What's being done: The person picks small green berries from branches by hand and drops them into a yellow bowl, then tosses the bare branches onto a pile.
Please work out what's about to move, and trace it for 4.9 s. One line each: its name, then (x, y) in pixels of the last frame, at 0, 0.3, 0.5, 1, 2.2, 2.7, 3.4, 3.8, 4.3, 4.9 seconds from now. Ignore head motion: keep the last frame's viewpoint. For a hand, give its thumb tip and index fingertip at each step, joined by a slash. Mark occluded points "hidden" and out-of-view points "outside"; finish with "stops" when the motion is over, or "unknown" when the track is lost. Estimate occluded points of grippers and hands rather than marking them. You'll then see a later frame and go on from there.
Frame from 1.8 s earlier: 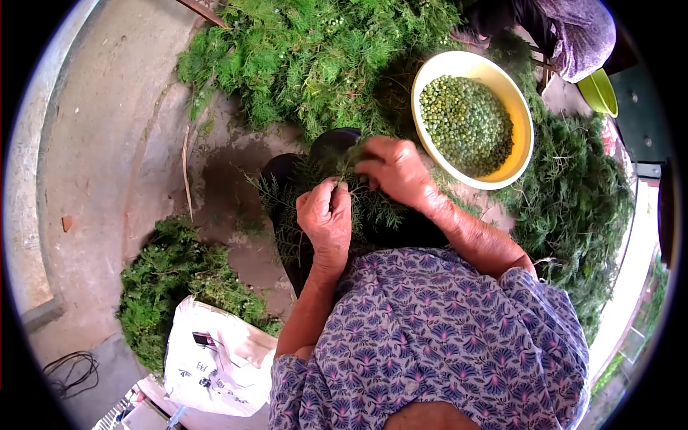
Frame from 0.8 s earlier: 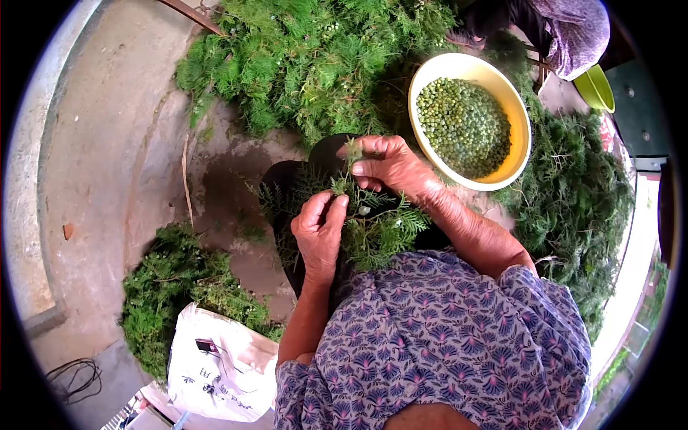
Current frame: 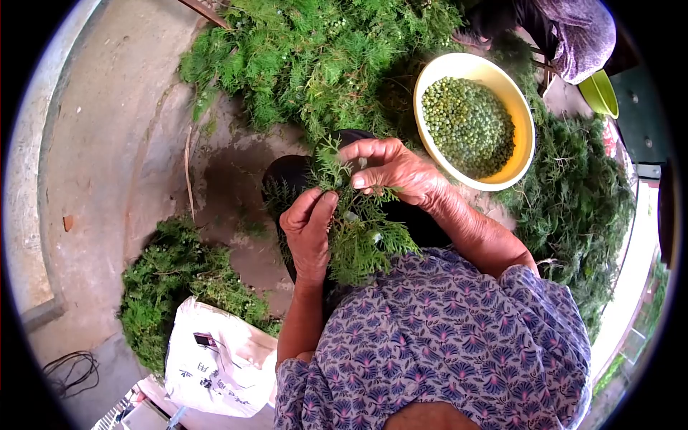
green cypress branch with curved stem: (346, 220) (349, 222) (348, 214) (338, 205) (320, 190) (318, 195) (208, 222) (238, 210) (587, 169) hidden
left hand: (332, 197)/(329, 201) (336, 198)/(336, 197) (336, 196)/(333, 197) (318, 188)/(309, 185) (294, 178)/(282, 176) (304, 180)/(295, 178) (164, 223)/(167, 203) (203, 199)/(209, 177) (175, 194)/(182, 188) (212, 75)/(222, 70)
right hand: (353, 181)/(338, 163) (347, 193)/(340, 181) (350, 183)/(347, 172) (387, 144)/(379, 142) (384, 166)/(379, 170) (402, 137)/(398, 137) (318, 167)/(311, 140) (305, 220)/(303, 219) (571, 183)/(568, 184) (413, 107)/(409, 106)

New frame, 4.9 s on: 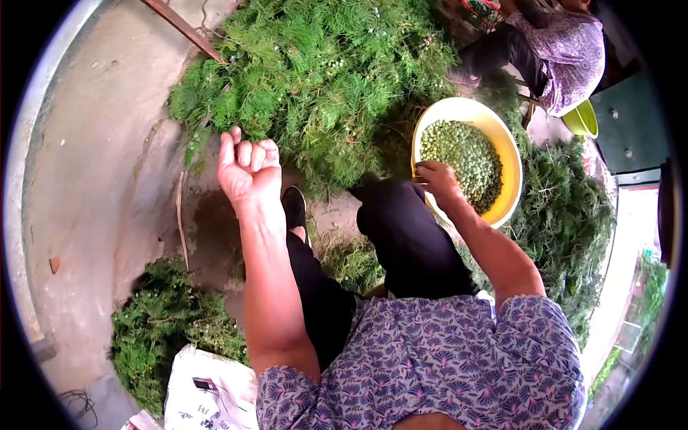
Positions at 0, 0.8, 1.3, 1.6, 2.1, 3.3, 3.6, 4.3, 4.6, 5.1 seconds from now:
green cypress branch with thin stem: hidden (355, 95) (339, 110) (291, 92) (245, 104) (260, 102) (255, 106) (269, 106) (261, 113) (262, 106)
left hand: (222, 136)/(235, 132) (240, 115)/(255, 109) (257, 106)/(264, 106) (285, 100)/(283, 96) (256, 98)/(257, 97) (270, 110)/(264, 121) (249, 90)/(258, 88) (252, 89)/(258, 91) (246, 95)/(247, 101) (260, 90)/(245, 110)
right hand: (421, 169)/(416, 166) (362, 106)/(371, 94) (355, 97)/(355, 89) (308, 101)/(299, 89) (277, 85)/(275, 67) (265, 92)/(267, 86) (292, 52)/(289, 52) (285, 66)/(285, 69) (271, 94)/(274, 81) (274, 91)/(276, 80)

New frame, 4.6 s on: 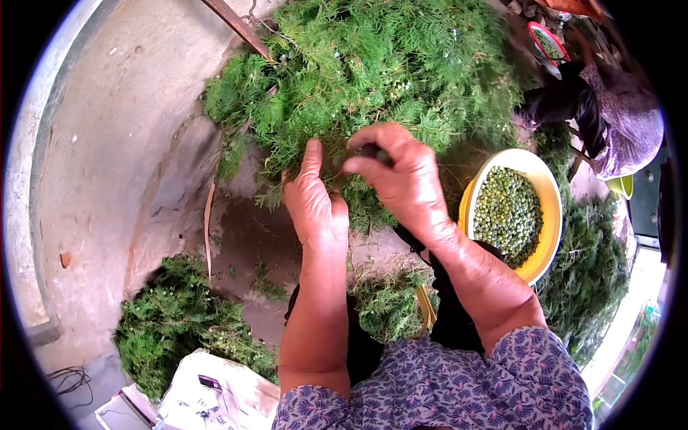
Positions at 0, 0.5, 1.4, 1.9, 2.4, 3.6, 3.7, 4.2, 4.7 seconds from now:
green cypress branch with thin stem: (328, 167) (332, 163) (342, 165) (366, 166) (412, 161) hidden hidden hidden hidden
left hand: (312, 141)/(309, 143) (333, 143)/(305, 151) (322, 146)/(317, 139) (372, 158)/(364, 141) (430, 215)/(404, 163) (322, 171)/(326, 158) (326, 170)/(330, 155) (319, 172)/(325, 158) (338, 171)/(341, 157)
right hand: (352, 162)/(359, 144) (353, 152)/(357, 136) (473, 116)/(463, 117) (468, 193)/(481, 147) (418, 175)/(421, 151) (434, 231)/(452, 221) (430, 213)/(437, 212) (442, 210)/(439, 207) (408, 237)/(411, 233)

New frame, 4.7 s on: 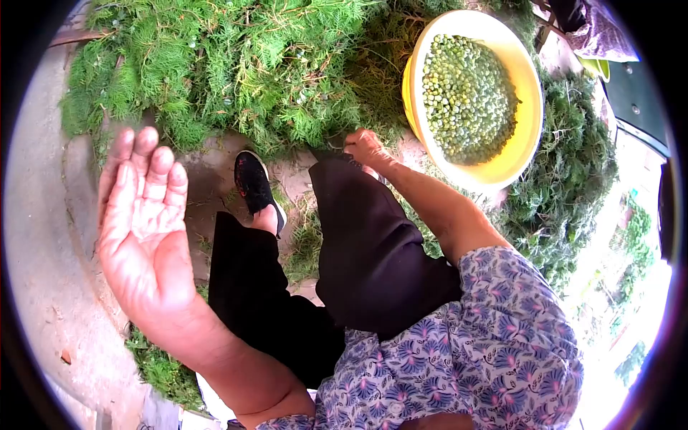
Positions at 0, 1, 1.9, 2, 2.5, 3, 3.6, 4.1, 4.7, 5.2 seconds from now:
small green cypress sprig: (333, 127) (260, 138) (251, 144) (255, 149) (234, 155) (280, 127) hidden hidden hidden hidden
left hand: (119, 175)/(129, 137) (262, 176)/(242, 131) (271, 166)/(259, 166) (287, 180)/(282, 171) (229, 149)/(260, 134) (244, 150)/(256, 94) (164, 182)/(189, 139) (138, 204)/(159, 170) (149, 204)/(167, 181) (139, 198)/(151, 169)
right hand: (344, 150)/(347, 142) (345, 204)/(348, 184) (330, 167)/(318, 129) (311, 175)/(300, 146) (504, 87)/(518, 65) (324, 152)/(315, 113) (403, 185)/(400, 179) (384, 152)/(394, 148) (381, 139)/(386, 140) (456, 126)/(460, 113)

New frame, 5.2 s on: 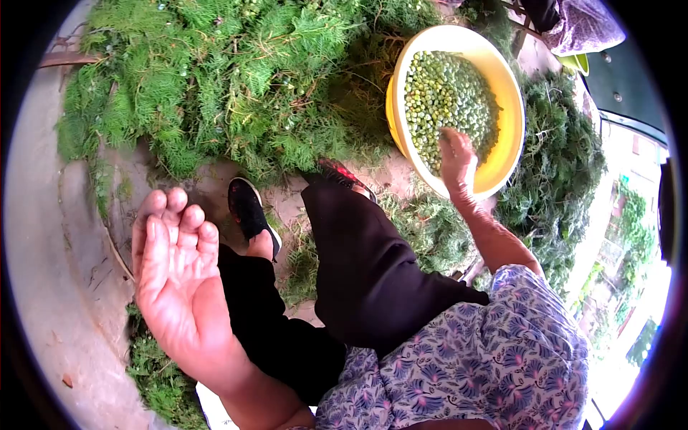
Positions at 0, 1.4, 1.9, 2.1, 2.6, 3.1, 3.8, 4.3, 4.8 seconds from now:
left hand: (146, 222)/(157, 196) (126, 234)/(136, 210) (122, 230)/(131, 208) (125, 230)/(132, 200) (126, 233)/(134, 214) (120, 233)/(126, 211) (208, 418)/(196, 404) outside/(250, 428) (265, 429)/(253, 427)
right hand: (438, 141)/(442, 128) (298, 93)/(296, 81) (294, 95)/(294, 89) (305, 93)/(300, 86) (305, 93)/(306, 92) (312, 108)/(312, 101) (486, 189)/(482, 163) (370, 403)/(360, 409) (318, 399)/(311, 403)

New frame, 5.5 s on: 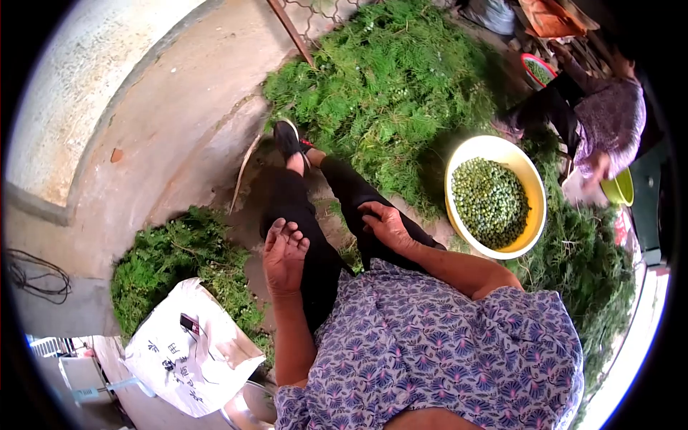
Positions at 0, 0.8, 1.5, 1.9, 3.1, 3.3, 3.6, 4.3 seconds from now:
fan-shaped green cypress branch: hidden hidden (363, 151) (369, 141) (331, 212) (329, 216) (327, 219) (332, 222)
left hand: (279, 237)/(279, 221) (321, 192)/(330, 186) (322, 190)/(332, 185) (326, 189)/(334, 185) (341, 230)/(346, 225) (344, 234)/(347, 227) (344, 241)/(341, 232) (347, 246)/(346, 240)
right hand: (365, 219)/(360, 209) (391, 172)/(389, 169) (357, 133)/(364, 131) (373, 131)/(375, 132) (386, 224)/(381, 213) (370, 233)/(366, 221) (367, 233)/(365, 226) (467, 189)/(470, 177)

